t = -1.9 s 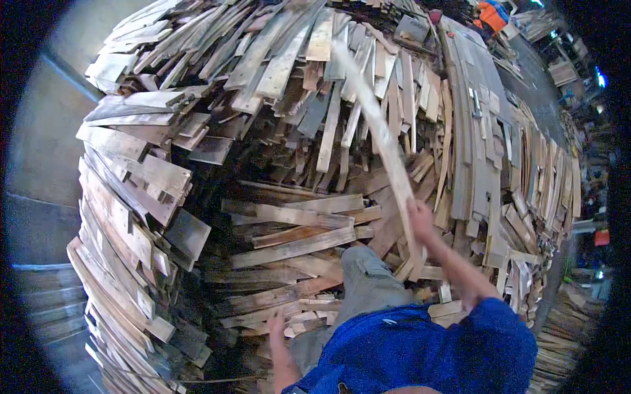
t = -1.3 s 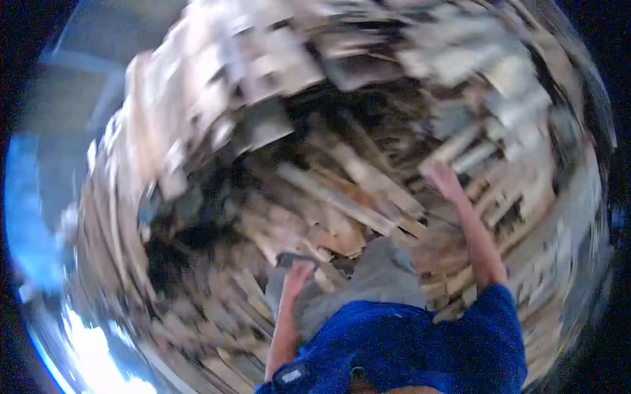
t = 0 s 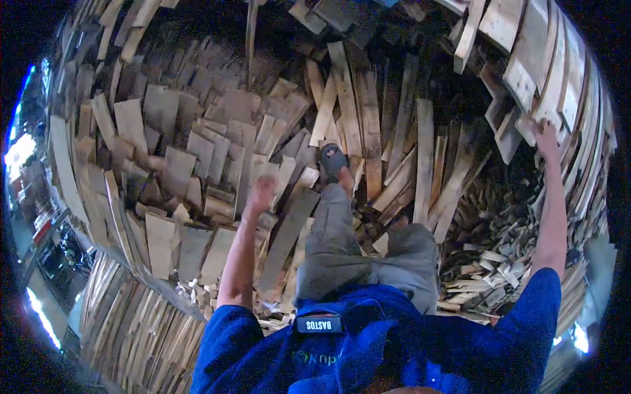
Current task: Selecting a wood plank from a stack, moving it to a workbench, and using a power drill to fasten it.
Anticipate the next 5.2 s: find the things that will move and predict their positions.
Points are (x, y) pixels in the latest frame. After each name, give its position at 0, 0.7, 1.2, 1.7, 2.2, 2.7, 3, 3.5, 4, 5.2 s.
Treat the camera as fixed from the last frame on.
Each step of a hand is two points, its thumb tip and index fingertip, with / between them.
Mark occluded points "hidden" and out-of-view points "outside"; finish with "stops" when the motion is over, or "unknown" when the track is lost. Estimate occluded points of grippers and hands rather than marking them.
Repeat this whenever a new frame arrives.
long dark brown plank: (250, 39) (250, 39) (250, 39) (250, 39) (250, 39) (250, 39) (250, 39) outside hidden hidden
left hand: (276, 187)/(277, 183) (289, 215)/(289, 217) (277, 187)/(276, 184) (251, 101)/(254, 106) (256, 151)/(254, 152) (226, 119)/(228, 120) (229, 120)/(234, 127) (174, 79)/(179, 85) outside unknown
right hand: (534, 124)/(543, 119) (534, 126)/(545, 122) (533, 124)/(541, 123) (530, 125)/(540, 119) (530, 130)/(537, 123) outside outside outside unknown

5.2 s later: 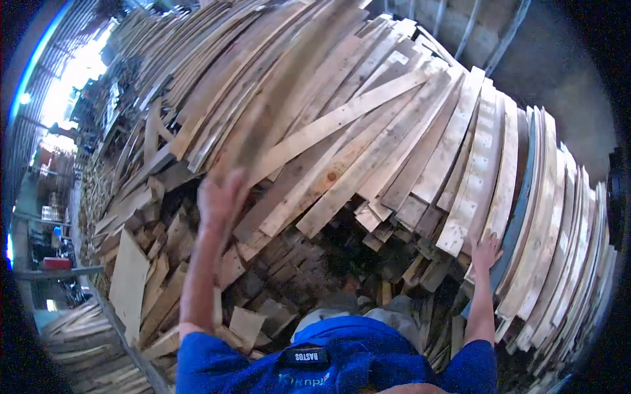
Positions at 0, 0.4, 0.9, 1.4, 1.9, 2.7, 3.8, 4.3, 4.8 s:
long dark brown plank: (268, 103) (217, 94) hidden hidden hidden hidden hidden hidden hidden
smooth cream plank: (335, 120) (335, 120) (329, 126) (338, 186) (233, 87) (219, 112) stops
long tan plank: (301, 97) (301, 97) (301, 97) (301, 97) (301, 97) (271, 114) (253, 136) (256, 89) (256, 89)
weathered grey-brown boards: (311, 158) (311, 158) (311, 158) (311, 158) (311, 158) (311, 158) (311, 158) (316, 149) (337, 149)
left hand: (231, 174)/(219, 180) (234, 117)/(219, 107) (279, 177)/(266, 159) (318, 228)/(312, 222) (225, 131)/(213, 119) (237, 197)/(220, 191) (240, 159)/(228, 156) (287, 223)/(262, 201) (294, 243)/(282, 220)

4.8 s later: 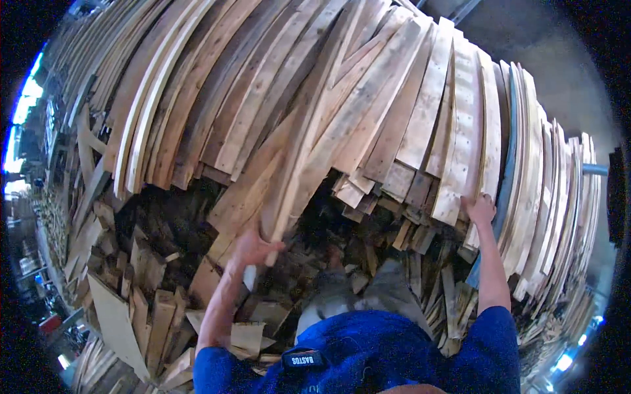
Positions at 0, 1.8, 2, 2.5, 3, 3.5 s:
weathered grey-brown boards: (311, 123) (256, 77) (276, 78) stops
left hand: (279, 245)/(257, 219) (221, 161)/(202, 158) (194, 132)/(177, 129) (190, 164)/(193, 168) (220, 154)/(213, 156) (240, 213)/(234, 210)
right hand: (465, 201)/(480, 197) (315, 86)/(318, 93) (391, 127)/(404, 118) (416, 178)/(431, 165) (424, 176)/(439, 166) (433, 178)/(448, 163)

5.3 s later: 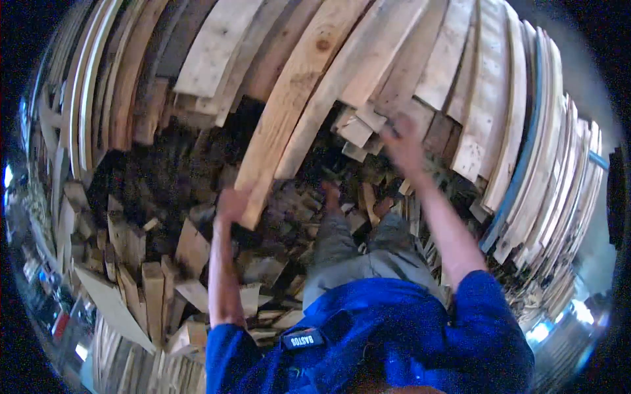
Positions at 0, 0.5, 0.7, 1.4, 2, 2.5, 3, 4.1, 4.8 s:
orange pine plank with round knot: (308, 74) (328, 53) (352, 61) (410, 95) (407, 115) (380, 249) hidden outside outside
pale grey-stained plank: (330, 84) (368, 39) (401, 73) (509, 137) (412, 108) (392, 248) hidden hidden hidden
left hand: (220, 205)/(215, 205) (267, 203)/(250, 214) (284, 219)/(279, 217) (348, 224)/(350, 219) (345, 244)/(335, 228) (322, 339)/(299, 333) (238, 332)/(216, 333) (161, 116)/(127, 96) (513, 236)/(520, 219)
right hand: (370, 127)/(385, 111) (315, 134)/(333, 124) (372, 147)/(379, 133) (476, 215)/(470, 200) (373, 206)/(365, 183) (370, 132)/(328, 140) outside/(170, 9) (413, 232)/(408, 229) (435, 249)/(432, 252)

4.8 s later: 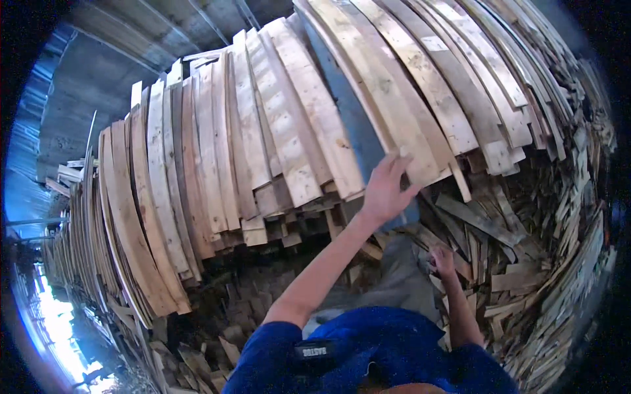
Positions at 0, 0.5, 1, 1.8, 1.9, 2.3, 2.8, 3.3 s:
left hand: (419, 182)/(409, 157) (425, 122)/(408, 99) (417, 124)/(403, 102) (413, 115)/(399, 96) (413, 116)/(401, 96) (404, 114)/(390, 94) (532, 118)/(528, 98) (548, 151)/(547, 128)
right hand: (433, 248)/(432, 254) (484, 276)/(479, 280) (451, 305)/(446, 306) (429, 324)/(421, 325) (441, 316)/(435, 317) (487, 303)/(482, 302) (439, 334)/(437, 337) (484, 319)/(476, 319)

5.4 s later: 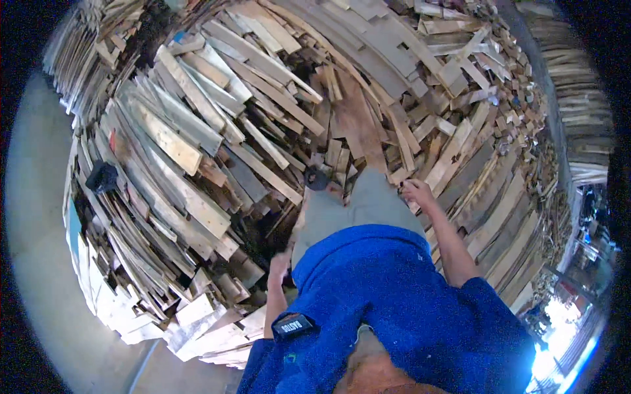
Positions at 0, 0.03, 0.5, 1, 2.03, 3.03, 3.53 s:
left hand: (289, 253)/(288, 263) (288, 241)/(287, 249) (267, 179)/(267, 183) (294, 190)/(295, 204) (218, 54)/(215, 60) (166, 35)/(168, 42) (151, 51)/(154, 56)
right hand: (405, 183)/(404, 185) (409, 184)/(408, 186) (427, 192)/(426, 196) (421, 140)/(420, 147) outside outside outside

